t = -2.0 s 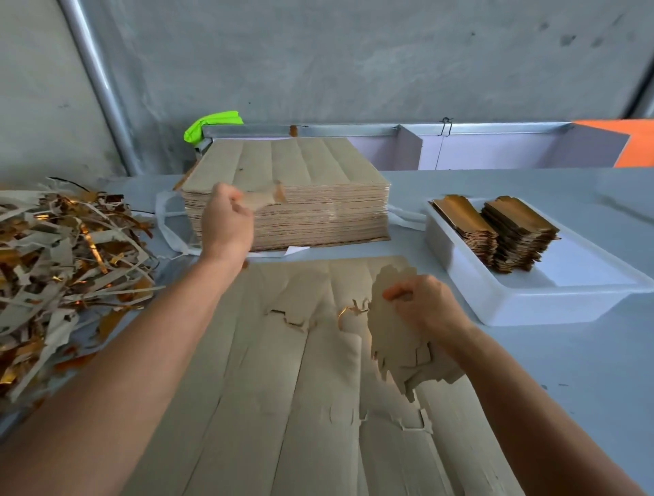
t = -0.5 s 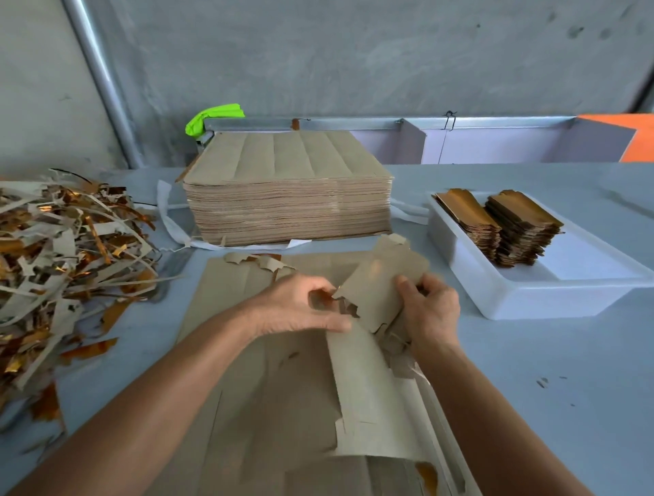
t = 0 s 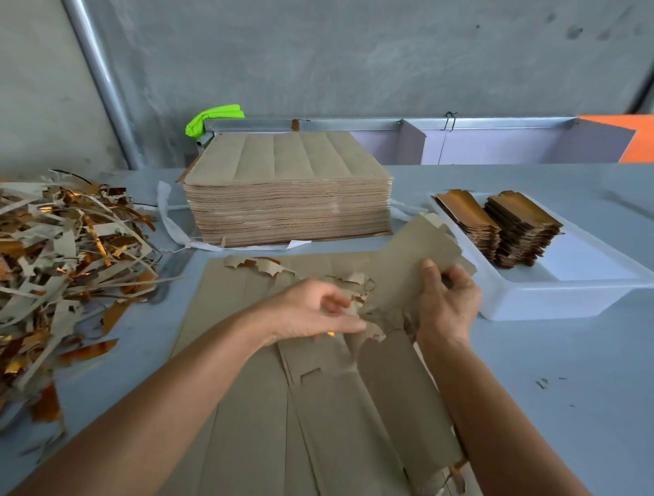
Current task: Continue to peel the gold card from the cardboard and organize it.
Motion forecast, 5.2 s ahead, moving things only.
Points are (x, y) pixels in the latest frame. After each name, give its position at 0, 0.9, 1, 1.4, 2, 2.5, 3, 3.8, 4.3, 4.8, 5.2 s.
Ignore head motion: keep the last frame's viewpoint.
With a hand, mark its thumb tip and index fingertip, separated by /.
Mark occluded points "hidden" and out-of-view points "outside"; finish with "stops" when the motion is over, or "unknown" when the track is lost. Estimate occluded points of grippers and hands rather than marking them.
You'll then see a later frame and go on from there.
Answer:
bunch of gold die-cut cards: (414, 266) (405, 333) (407, 342) (392, 307) (469, 266) (391, 346) (387, 346) (397, 286) (423, 270) (475, 261) (443, 275)
die-cut card sheet with waste trim: (358, 384) (332, 364) (329, 363) (326, 344) (319, 310) (324, 346) (331, 361) (328, 337) (324, 349) (322, 340) (309, 346)
left hand: (365, 330)/(353, 310) (320, 298)/(332, 298) (327, 289)/(339, 285) (281, 259)/(288, 264) (308, 349)/(337, 341) (299, 256)/(324, 281) (339, 312)/(335, 275) (345, 303)/(338, 306) (390, 308)/(361, 309) (334, 362)/(335, 364) (280, 355)/(287, 296)
right hand: (428, 259)/(424, 281) (379, 296)/(355, 298) (342, 300)/(356, 326) (402, 286)/(401, 297) (482, 264)/(485, 263) (372, 310)/(356, 313) (336, 313)/(336, 319) (414, 263)/(407, 276) (437, 259)/(429, 269) (509, 254)/(503, 266) (469, 268)/(473, 261)

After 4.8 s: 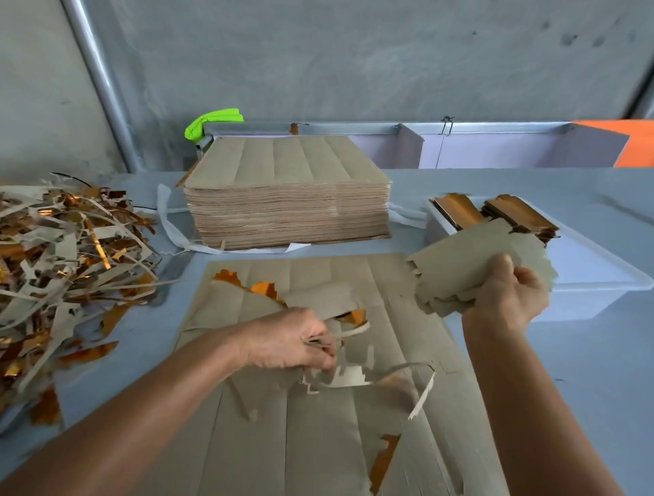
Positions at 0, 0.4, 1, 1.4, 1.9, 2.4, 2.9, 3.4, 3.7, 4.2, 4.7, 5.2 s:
bunch of gold die-cut cards: (472, 264) (441, 278) (409, 284) (351, 236) (286, 307) (394, 278) (441, 252) (354, 255) (388, 286) (376, 300) (406, 285) (366, 311)
die-cut card sheet with waste trim: (322, 343) (309, 348) (306, 320) (265, 320) (259, 316) (267, 294) (285, 302) (363, 340) (326, 323) (299, 303) (318, 331) (328, 369)
left hand: (333, 364)/(335, 366) (280, 358)/(286, 299) (244, 313)/(260, 300) (237, 270)/(235, 276) (231, 277)/(238, 276) (227, 260)/(224, 265) (249, 263)/(252, 255) (343, 313)/(351, 305) (300, 290)/(303, 283) (264, 265)/(269, 262) (293, 279)/(298, 274) (338, 273)/(331, 256)
right hand: (506, 257)/(500, 269) (467, 271)/(470, 264) (420, 262)/(418, 255) (372, 260)/(351, 254) (279, 314)/(280, 309) (392, 255)/(401, 258) (448, 223)/(454, 195) (352, 260)/(355, 218) (385, 280)/(369, 228) (376, 294)/(371, 265) (395, 282)/(399, 247) (362, 269)/(347, 270)

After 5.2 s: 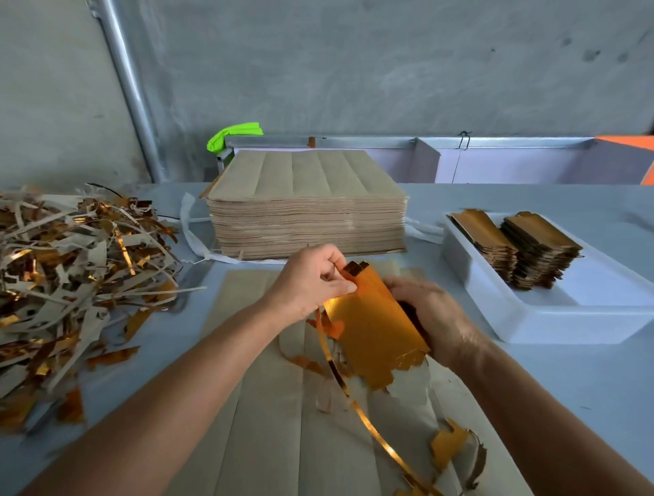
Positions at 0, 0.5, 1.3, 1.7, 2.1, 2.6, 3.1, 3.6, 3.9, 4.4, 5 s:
bunch of gold die-cut cards: (383, 327) (427, 297) (449, 280) (461, 292) (429, 290) (380, 325) (363, 338) (362, 344) (364, 350) (371, 320) (355, 334)
die-cut card sheet with waste trim: (342, 384) (339, 363) (408, 454) (291, 359) (185, 226) (219, 323) stops
left hand: (355, 287)/(349, 270) (284, 261)/(289, 247) outside/(438, 396) (277, 311)/(284, 317) (113, 164)/(118, 144) (353, 324)/(318, 318) (366, 332)/(355, 297) (361, 341)/(354, 316) (362, 343)/(350, 309) (393, 348)/(360, 318) (345, 325)/(341, 319)
right hand: (380, 285)/(365, 285) (440, 273)/(441, 260) (469, 266)/(473, 257) (481, 273)/(489, 262) (440, 271)/(479, 234) (390, 302)/(399, 280) (362, 344)/(373, 314) (368, 337)/(370, 318) (403, 305)/(374, 314) (391, 314)/(365, 322) (385, 307)/(363, 312)

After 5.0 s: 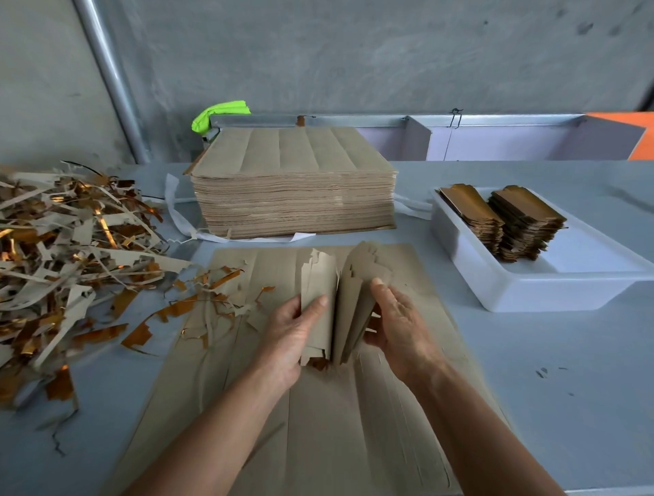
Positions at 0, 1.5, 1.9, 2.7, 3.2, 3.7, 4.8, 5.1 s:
bunch of gold die-cut cards: (342, 305) (353, 315) (353, 309) (355, 329) (355, 326) (367, 304) (352, 325) (353, 323)
left hand: (332, 297)/(328, 292) (341, 304)/(337, 277) (351, 314)/(338, 295) (345, 332)/(336, 289) (343, 331)/(338, 312) (319, 315)/(334, 268) (326, 288)/(323, 300) (327, 285)/(323, 297)
right hand: (372, 278)/(350, 284) (379, 284)/(348, 279) (357, 307)/(362, 284) (377, 289)/(386, 323) (383, 280)/(381, 296) (388, 303)/(391, 291) (394, 293)/(379, 316) (384, 296)/(380, 298)

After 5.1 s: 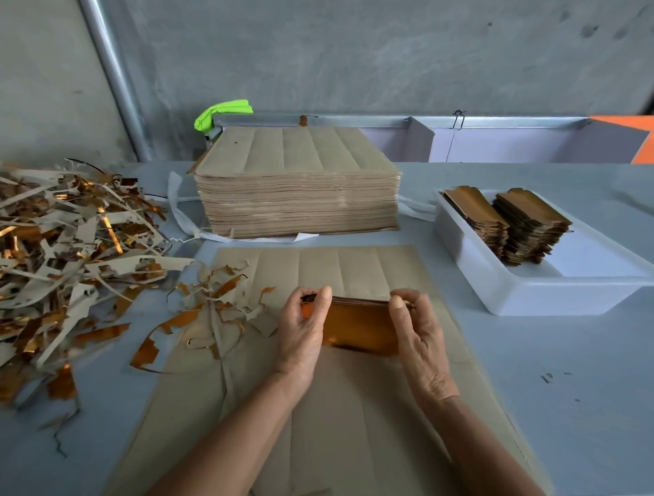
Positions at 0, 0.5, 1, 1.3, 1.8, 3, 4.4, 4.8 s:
bunch of gold die-cut cards: (358, 325) (369, 290) (369, 306) (387, 301) (461, 264) (533, 252) (547, 219) (542, 245)
left hand: (332, 287)/(328, 299) (359, 298)/(363, 304) (355, 296)/(362, 289) (365, 295)/(382, 292) (435, 275)/(447, 268) (526, 263)/(519, 250) (547, 246)/(537, 221) (566, 261)/(542, 253)
right hand: (390, 298)/(385, 300) (381, 311)/(390, 302) (391, 303)/(377, 299) (407, 303)/(395, 288) (477, 282)/(485, 267) (551, 276)/(547, 264) (573, 240)/(563, 222) (587, 258)/(575, 249)

